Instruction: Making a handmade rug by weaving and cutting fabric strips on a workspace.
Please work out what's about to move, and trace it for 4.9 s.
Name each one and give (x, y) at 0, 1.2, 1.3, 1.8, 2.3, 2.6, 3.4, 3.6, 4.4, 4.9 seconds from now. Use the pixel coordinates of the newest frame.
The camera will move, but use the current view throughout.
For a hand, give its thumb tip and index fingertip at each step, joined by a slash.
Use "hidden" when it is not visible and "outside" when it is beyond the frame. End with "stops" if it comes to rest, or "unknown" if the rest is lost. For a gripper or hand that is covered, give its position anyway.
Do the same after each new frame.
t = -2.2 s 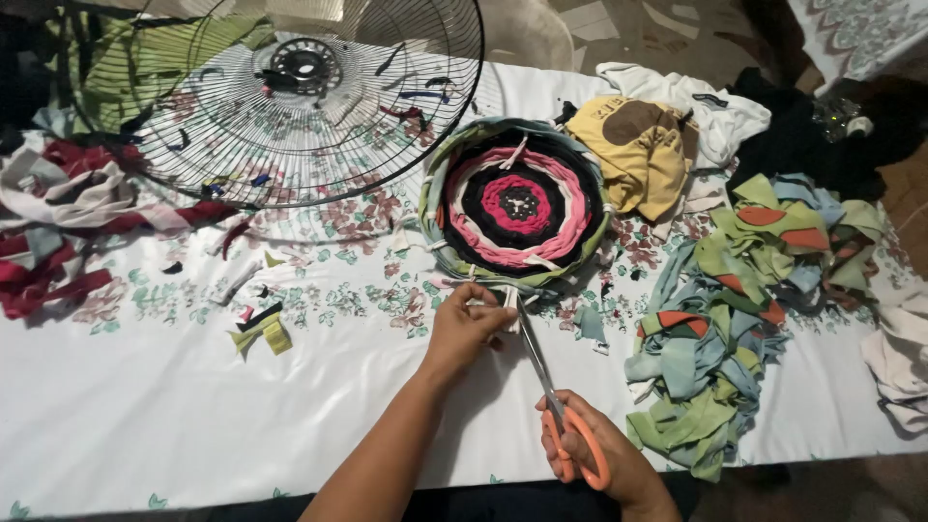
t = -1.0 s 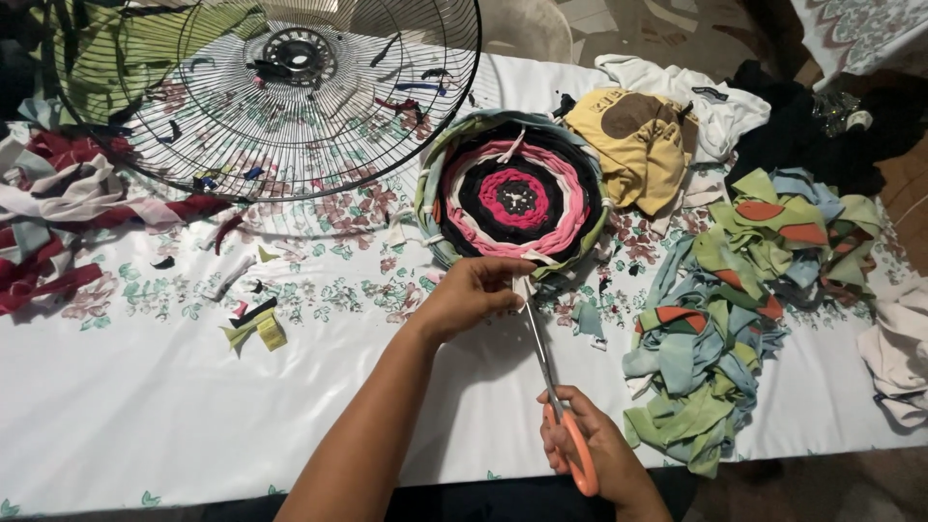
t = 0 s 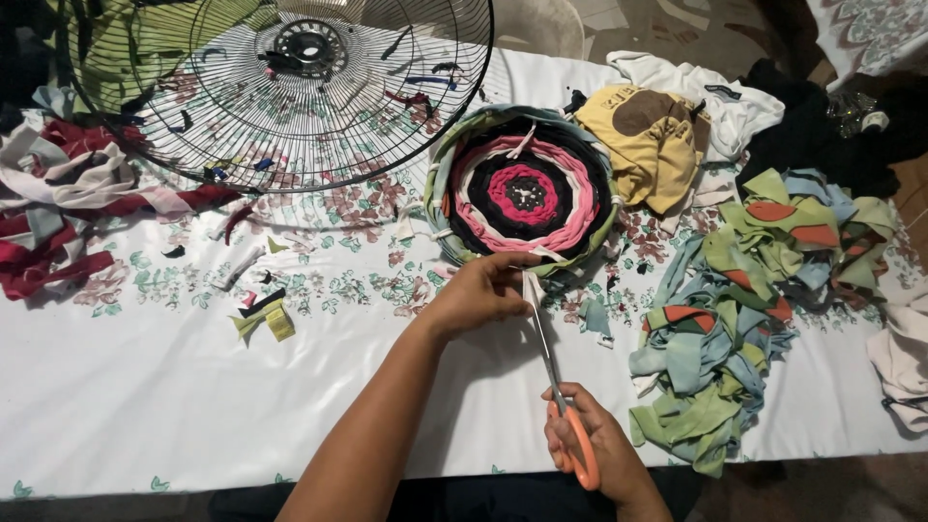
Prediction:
orange-handled scissors: (558, 393) (556, 408) (556, 407) (558, 413) (555, 416) (552, 414) (549, 406) (548, 404) (598, 414) (646, 423)
left hand: (525, 307)/(539, 263) (519, 307)/(532, 275) (519, 312)/(527, 265) (517, 324)/(526, 257) (510, 331)/(517, 255) (513, 330)/(512, 253) (511, 333)/(512, 252) (510, 332)/(513, 249) (520, 333)/(516, 252) (519, 327)/(524, 256)
right hand: (553, 414)/(541, 402) (554, 432)/(543, 415) (553, 434)/(543, 415) (554, 441)/(547, 422) (551, 444)/(544, 424) (549, 436)/(541, 422) (544, 422)/(534, 418) (542, 421)/(532, 417) (599, 448)/(593, 419) (665, 485)/(646, 417)

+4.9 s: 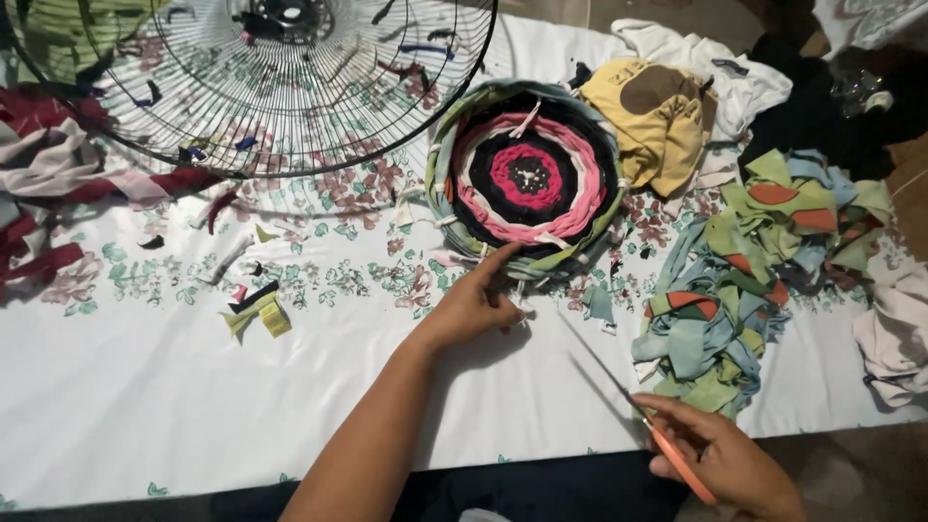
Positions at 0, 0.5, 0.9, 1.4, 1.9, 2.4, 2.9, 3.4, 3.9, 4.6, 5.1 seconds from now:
orange-handled scissors: (639, 412) (558, 188) (552, 178) stops
left hand: (515, 319)/(520, 243) (510, 321)/(521, 256) (505, 308)/(521, 262) (499, 251)/(500, 264) (503, 260)/(507, 267) (503, 263)/(508, 261) (504, 269)/(508, 266) (498, 263)/(504, 268) (495, 261)/(503, 263) (497, 272)/(500, 267) (493, 273)/(495, 276)
right hand: (656, 470)/(638, 404) (563, 239)/(572, 213) (527, 293)/(525, 283) (520, 308)/(522, 297) (522, 309)/(523, 302) (523, 254)/(520, 242) (533, 255)/(536, 236) (527, 265)/(520, 256) (525, 270)/(511, 262) (508, 287)/(511, 262) (506, 292)/(512, 262)

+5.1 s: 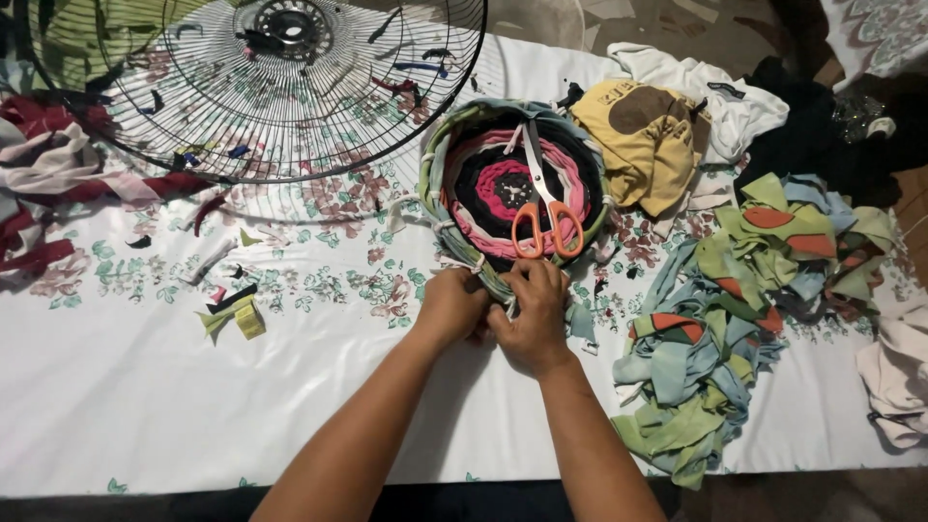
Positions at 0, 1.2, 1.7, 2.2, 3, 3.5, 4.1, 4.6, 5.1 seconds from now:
left hand: (484, 291)/(487, 295) (509, 330)/(507, 311) (505, 312)/(502, 313) (495, 314)/(494, 318) (498, 316)/(504, 309) (493, 315)/(502, 304) (489, 301)/(496, 308) (497, 314)/(499, 319) (496, 322)/(499, 315)
right hand: (494, 310)/(502, 280) (512, 318)/(516, 306) (510, 336)/(515, 323) (510, 302)/(511, 282) (525, 321)/(509, 310) (506, 332)/(501, 318) (499, 342)/(498, 316) (506, 334)/(503, 320) (510, 325)/(506, 308)

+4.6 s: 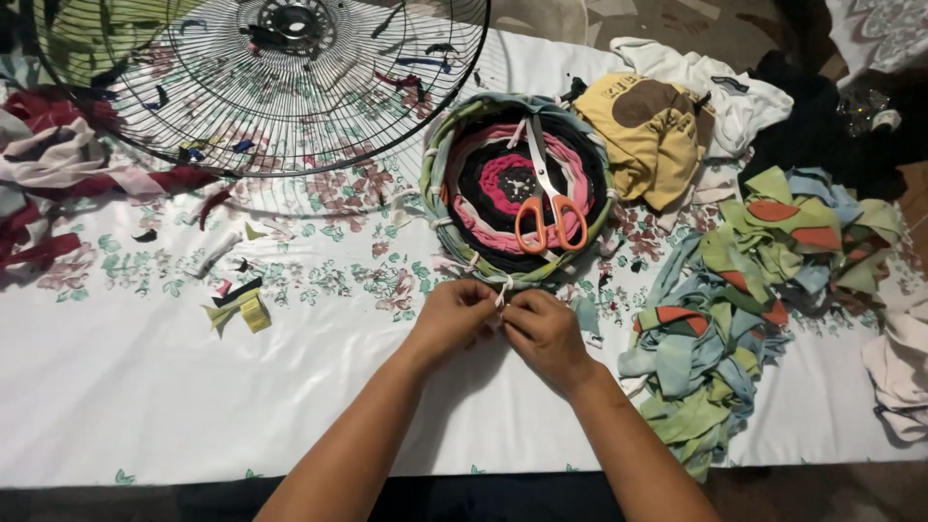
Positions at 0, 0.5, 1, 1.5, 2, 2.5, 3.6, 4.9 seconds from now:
left hand: (495, 303)/(497, 309) (495, 312)/(497, 305) (499, 303)/(500, 288) (500, 302)/(500, 294) (485, 309)/(482, 301) (500, 324)/(506, 315) (501, 317)/(493, 306) (491, 314)/(497, 258)
right hand: (505, 323)/(502, 309) (509, 313)/(504, 295) (507, 284)/(506, 271) (505, 314)/(514, 294) (526, 294)/(527, 290) (519, 306)/(521, 300) (507, 321)/(509, 314) (495, 316)/(497, 298)

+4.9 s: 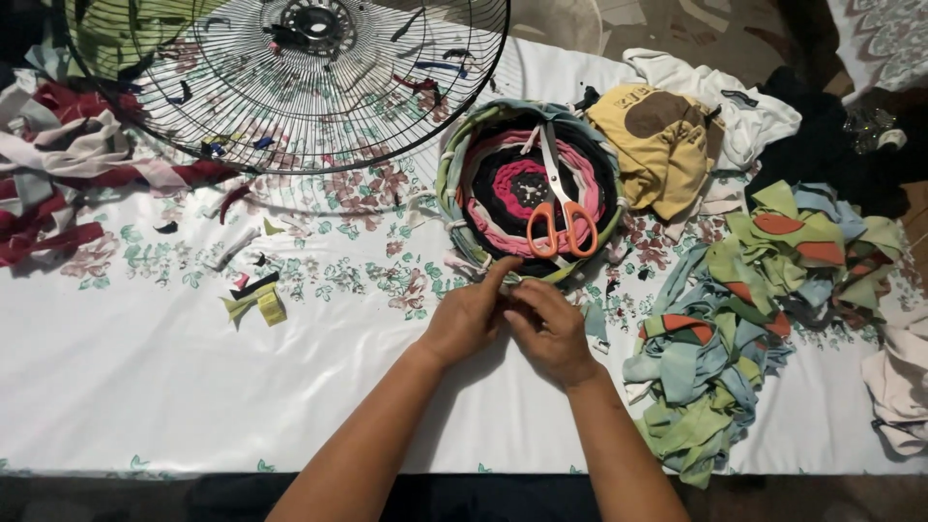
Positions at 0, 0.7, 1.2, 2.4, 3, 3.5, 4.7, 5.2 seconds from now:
round woven rag rug: (528, 188) (533, 190) (533, 189) (530, 188) (530, 187) (528, 188) (550, 201) (558, 206)
left hand: (504, 311)/(513, 256) (516, 314)/(514, 270) (514, 311)/(516, 301) (514, 300)/(512, 291) (515, 300)/(512, 291) (509, 299)/(510, 278) (480, 278)/(482, 275) (492, 327)/(477, 327)
right hand: (509, 313)/(512, 296) (525, 292)/(528, 284) (527, 293)/(530, 287) (525, 303)/(527, 294) (513, 315)/(528, 295) (532, 309)/(545, 305) (568, 260)/(572, 259) (579, 264)/(585, 256)

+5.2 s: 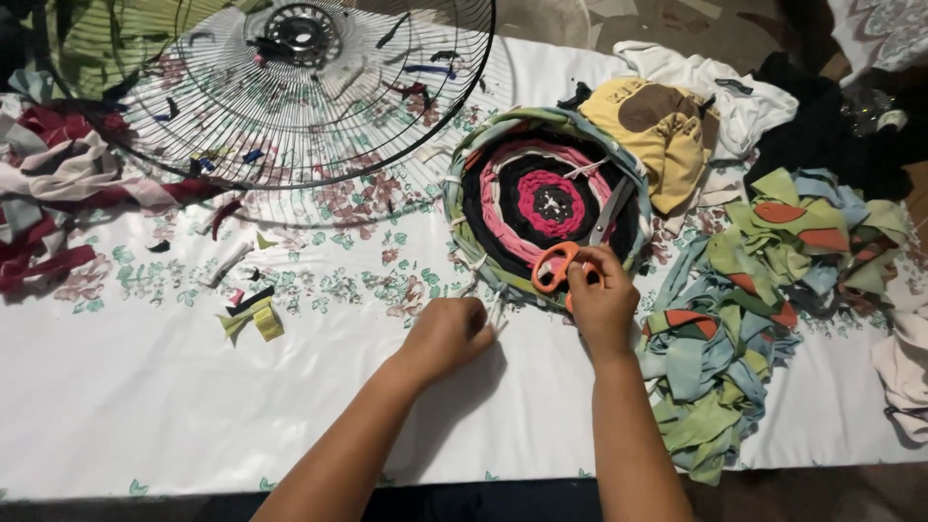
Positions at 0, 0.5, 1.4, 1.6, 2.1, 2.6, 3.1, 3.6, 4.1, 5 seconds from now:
left hand: (489, 330)/(474, 331) (492, 351)/(505, 350) (498, 318)/(508, 313) (502, 301)/(510, 307) (515, 264)/(510, 293) (520, 257)/(509, 285) (506, 268)/(507, 276) (506, 271)/(502, 276) (507, 277)/(514, 282) (512, 281)/(515, 282)
right hand: (574, 263)/(580, 254) (504, 315)/(501, 305) (510, 333)/(514, 300) (500, 342)/(510, 301) (510, 348)/(518, 319) (501, 351)/(501, 335) (560, 342)/(549, 327) (538, 296)/(531, 276) (533, 287)/(523, 269) (526, 276)/(529, 270)

